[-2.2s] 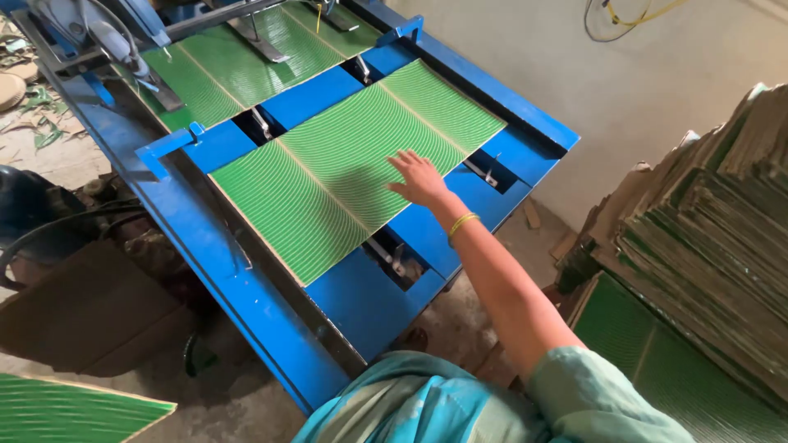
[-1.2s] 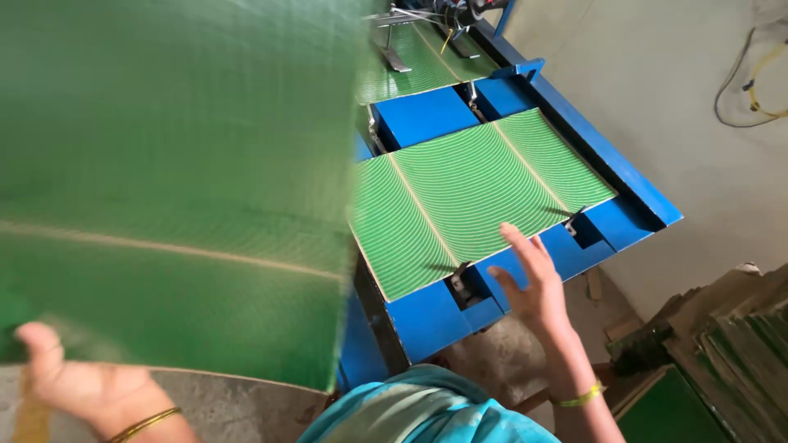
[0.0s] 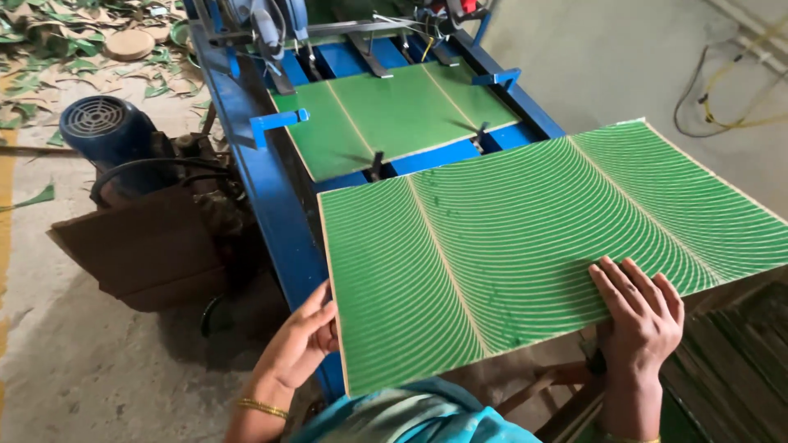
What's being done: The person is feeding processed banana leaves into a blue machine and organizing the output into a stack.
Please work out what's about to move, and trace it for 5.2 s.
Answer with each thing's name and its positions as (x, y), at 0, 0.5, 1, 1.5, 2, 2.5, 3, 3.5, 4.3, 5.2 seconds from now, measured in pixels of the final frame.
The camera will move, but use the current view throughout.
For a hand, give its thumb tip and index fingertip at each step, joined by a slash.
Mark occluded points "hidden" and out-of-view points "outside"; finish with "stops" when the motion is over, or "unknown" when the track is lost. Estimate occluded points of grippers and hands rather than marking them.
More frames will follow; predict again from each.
green leaf-patterned sheet: (529, 246) (539, 239) (552, 242) (548, 243) (522, 232) (450, 178) (447, 185) (372, 64) stops
green leaf-patterned sheet: (699, 418) (699, 418) (699, 418) (699, 418) (699, 418) (699, 418) (699, 418) (699, 418) outside outside
left hand: (332, 302)/(346, 274) (343, 305)/(352, 274) (352, 305)/(362, 278) (354, 309)/(361, 275) (341, 303)/(347, 271) (274, 289)/(266, 253) (280, 295)/(280, 253) unknown
right hand: (610, 291)/(594, 265) (614, 301)/(599, 267) (614, 292)/(607, 276) (617, 283)/(612, 272) (597, 278)/(591, 262) (504, 201)/(489, 183) (489, 232)/(475, 207) (548, 354)/(585, 337) (506, 432)/(537, 392) (531, 438)/(500, 398)

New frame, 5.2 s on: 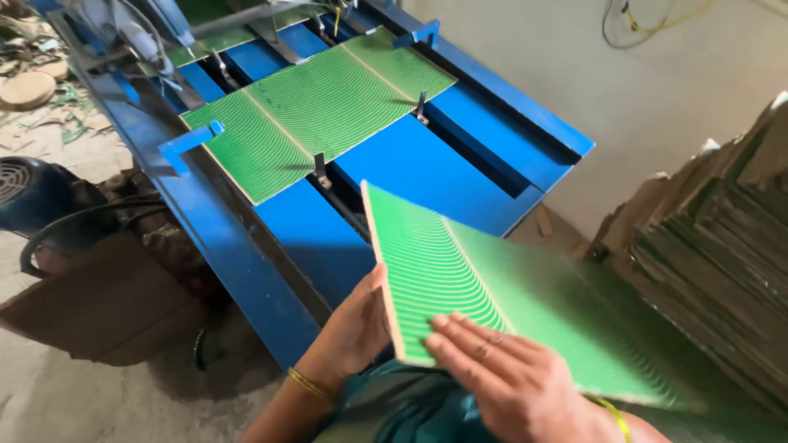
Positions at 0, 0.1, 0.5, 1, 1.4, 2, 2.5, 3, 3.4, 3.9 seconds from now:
green leaf-patterned sheet: (529, 308) (509, 305) (418, 224) (363, 212) (371, 202) (404, 180) (343, 137) (357, 149) (393, 147) (225, 46)
left hand: (377, 267)/(420, 262) (375, 271)/(410, 264) (310, 300)/(336, 266) (277, 309)/(302, 286) (281, 284)/(304, 268) (275, 294)/(281, 258) (241, 234)/(227, 212) (295, 258)/(272, 230) (317, 288)/(302, 274) (365, 306)/(359, 279)
right hand: (483, 356)/(445, 329) (463, 368)/(425, 340) (439, 368)/(396, 332) (511, 258)/(497, 221) (517, 259)/(492, 219) (513, 222)/(492, 191) (417, 164)/(394, 140) (419, 197)/(403, 176) (460, 235)/(451, 212) (561, 313)/(622, 306)

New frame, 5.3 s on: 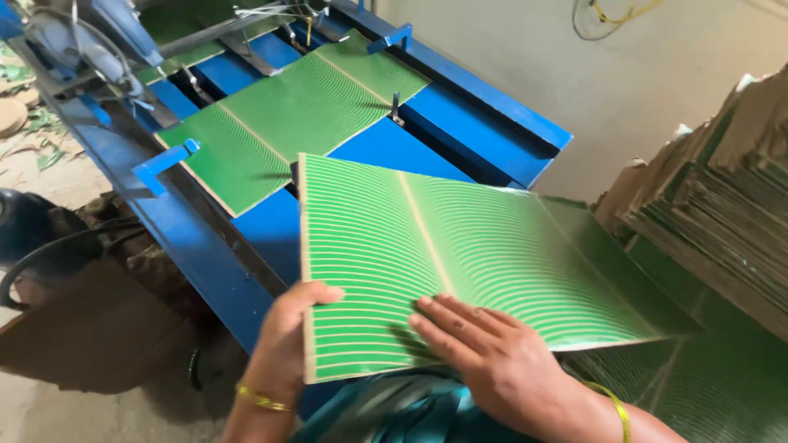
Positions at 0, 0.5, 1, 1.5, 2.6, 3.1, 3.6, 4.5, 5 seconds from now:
green leaf-patterned sheet: (486, 265) (410, 232) (403, 228) (404, 227) (327, 140) (344, 158) (209, 85) stops
green leaf-patterned sheet: (702, 381) (702, 381) (702, 381) (702, 381) (702, 381) (702, 381) (702, 381) (554, 301) (364, 271)
left hand: (331, 291)/(361, 275) (196, 324)/(224, 292) (224, 311)/(246, 289) (244, 291)/(269, 263) (264, 237)/(220, 202) (310, 263)/(283, 237) (336, 284)/(323, 258) (388, 285)/(410, 285) (153, 371)/(181, 337)
right hand: (466, 355)/(419, 310) (517, 287)/(493, 238) (525, 282)/(498, 233) (525, 266)/(517, 227) (554, 246)/(573, 219) (535, 302)/(558, 265) (561, 381)/(615, 348) (439, 365)/(409, 326) (506, 312)/(485, 267)

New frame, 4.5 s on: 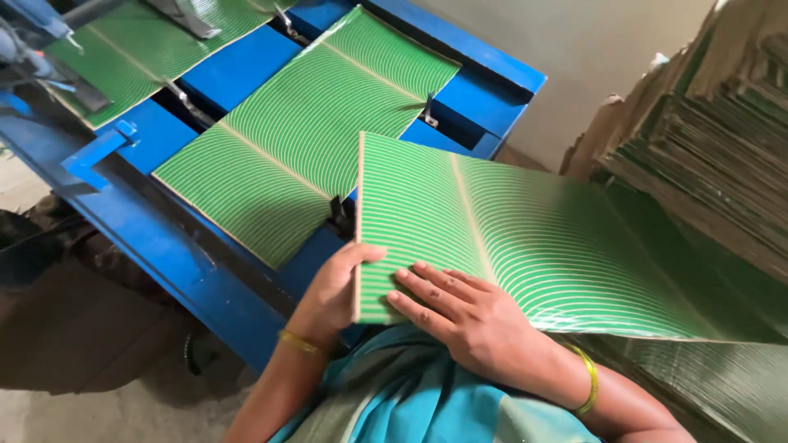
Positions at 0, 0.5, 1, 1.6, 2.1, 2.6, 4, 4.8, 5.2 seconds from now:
green leaf-patterned sheet: (548, 246) (351, 233) (330, 222) (352, 210) (287, 148) (252, 110) (297, 126) (302, 138) (302, 138)
green leaf-patterned sheet: hidden hidden hidden hidden hidden hidden hidden (581, 282) (440, 256)
green leaf-patterned sheet: (720, 388) (720, 388) (720, 388) (720, 388) (720, 388) (720, 388) (677, 303) (581, 279) (604, 299)
left hand: (369, 249)/(393, 246) (134, 371)/(158, 332) (168, 340)/(181, 305) (190, 313)/(201, 279) (156, 304)/(155, 285) (164, 239)/(151, 218) (306, 225)/(283, 204) (426, 255)/(446, 250) (386, 253)/(404, 235)
right hand: (431, 324)/(395, 289) (494, 261)/(468, 217) (472, 227)/(458, 198) (483, 225)/(479, 200) (486, 210)/(475, 196) (521, 238)/(546, 200) (550, 327)/(574, 289) (453, 310)/(453, 309) (523, 332)/(533, 325)

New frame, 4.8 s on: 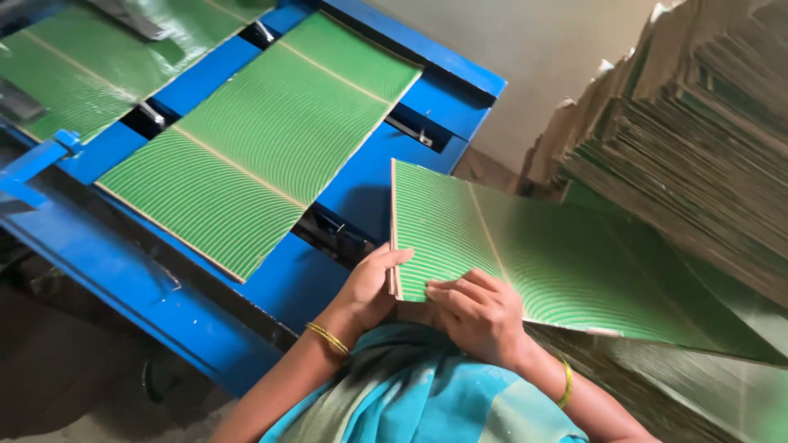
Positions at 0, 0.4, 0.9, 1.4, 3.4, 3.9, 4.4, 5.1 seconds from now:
green leaf-patterned sheet: (554, 265) (418, 249) (344, 193) (318, 202) (218, 93) (237, 118) (275, 127) (13, 27)
green leaf-patterned sheet: (560, 258) (576, 291) (607, 290) (634, 289) (591, 58) (572, 49) (544, 35) (177, 205)
left hand: (406, 247)/(426, 241) (367, 247)/(383, 228) (182, 299)/(187, 279) (160, 297)/(169, 276) (123, 205)/(94, 183) (165, 218)/(110, 191) (272, 237)/(253, 229) (156, 284)/(172, 245)
right hand: (436, 299)/(436, 298) (503, 315)/(513, 307) unknown

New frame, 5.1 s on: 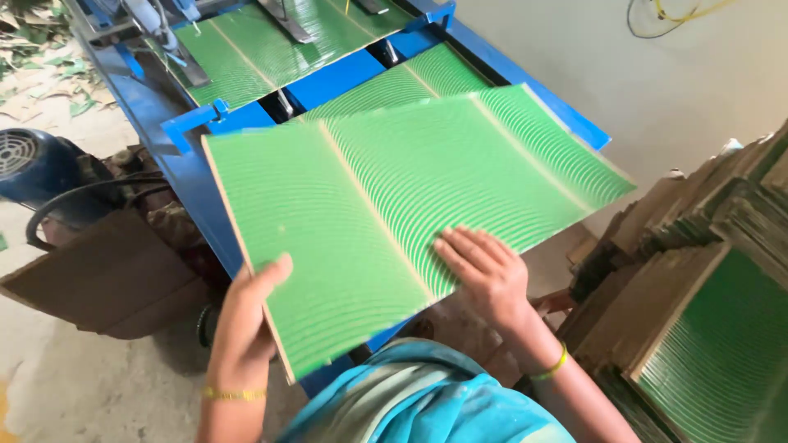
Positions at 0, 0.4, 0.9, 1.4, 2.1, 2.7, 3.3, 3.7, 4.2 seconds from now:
green leaf-patterned sheet: (419, 203) (434, 224) (464, 226) (463, 223) (455, 226) (447, 227) (438, 219) (396, 153) (375, 158)
left hand: (280, 254)/(293, 225) (292, 312)/(296, 278) (315, 304)/(316, 283) (314, 295)/(314, 274) (310, 306)/(308, 283) (307, 310)/(307, 286) (275, 287)/(293, 261) (211, 254)/(208, 227) (308, 249)/(289, 228)
right hand: (462, 261)/(442, 239) (512, 276)/(494, 246) (521, 274)/(502, 249) (518, 277)/(499, 250) (509, 276)/(489, 251) (504, 270)/(483, 249) (516, 255)/(491, 229) (466, 189)/(443, 166) (431, 199)/(409, 175)

